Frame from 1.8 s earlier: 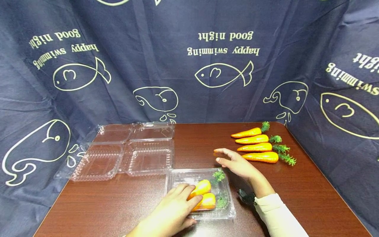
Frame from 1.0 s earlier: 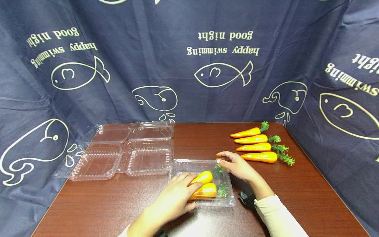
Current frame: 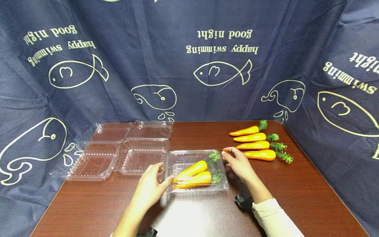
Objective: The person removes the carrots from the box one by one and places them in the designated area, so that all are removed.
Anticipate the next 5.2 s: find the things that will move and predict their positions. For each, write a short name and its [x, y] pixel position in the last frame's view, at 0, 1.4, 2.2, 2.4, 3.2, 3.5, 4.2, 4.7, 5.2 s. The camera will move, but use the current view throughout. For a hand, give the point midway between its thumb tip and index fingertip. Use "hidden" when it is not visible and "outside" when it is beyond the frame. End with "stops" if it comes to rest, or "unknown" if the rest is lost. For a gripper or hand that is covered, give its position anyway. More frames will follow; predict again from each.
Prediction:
clear plastic clamshell box: [197, 170] [198, 164] [198, 161] stops
orange toy carrot with green top: [195, 169] [197, 163] [198, 161] stops
orange toy carrot with green top: [197, 180] [199, 173] [200, 170] stops
left hand: [172, 171] [177, 177] [181, 176] [180, 175] [178, 175] [179, 175] [181, 176] stops
right hand: [226, 153] [227, 175] [225, 171] [226, 172] [226, 175] [226, 176] [225, 176] [227, 173] [227, 164]

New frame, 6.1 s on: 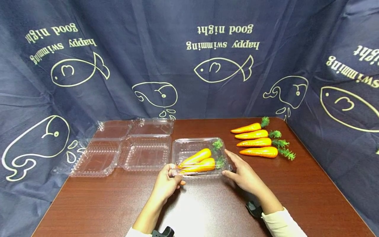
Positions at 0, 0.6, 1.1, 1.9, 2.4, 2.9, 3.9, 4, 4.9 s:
right hand: [227, 162] [228, 162] [227, 162] [228, 155] [229, 145] [229, 136] [222, 132] [222, 132] [221, 136]

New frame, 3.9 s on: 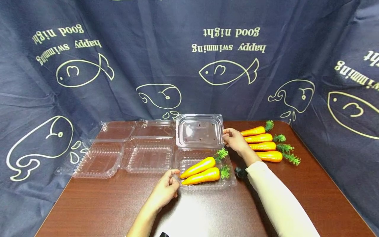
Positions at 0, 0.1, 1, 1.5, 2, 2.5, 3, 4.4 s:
orange toy carrot with green top: [203, 165] [203, 165] [203, 165] [203, 165] [203, 165] [203, 165] [203, 165] [193, 168]
right hand: [226, 134] [226, 135] [224, 139] [227, 133] [217, 133] [201, 149] [199, 161] [196, 167]

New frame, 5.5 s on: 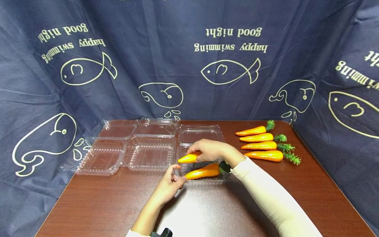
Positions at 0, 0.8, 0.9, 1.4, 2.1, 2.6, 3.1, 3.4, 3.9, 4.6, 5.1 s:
orange toy carrot with green top: [196, 157] [220, 153] [225, 153] [242, 155] [257, 164] [259, 164] [255, 163] [254, 163] [256, 163] [262, 163] [262, 163]
right hand: [196, 159] [221, 155] [226, 155] [244, 157] [261, 164] [267, 165] [266, 165] [266, 165] [266, 165] [260, 160] [245, 155]

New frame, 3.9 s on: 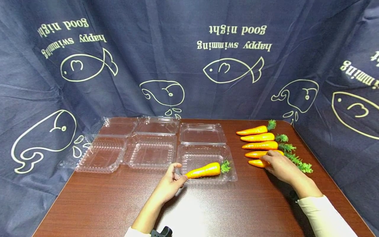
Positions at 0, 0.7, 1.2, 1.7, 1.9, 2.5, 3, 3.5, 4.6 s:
orange toy carrot with green top: [262, 164] [273, 165] stops
right hand: [268, 165] [261, 160] [246, 155] [225, 159] [219, 163] [207, 168] [200, 172] stops

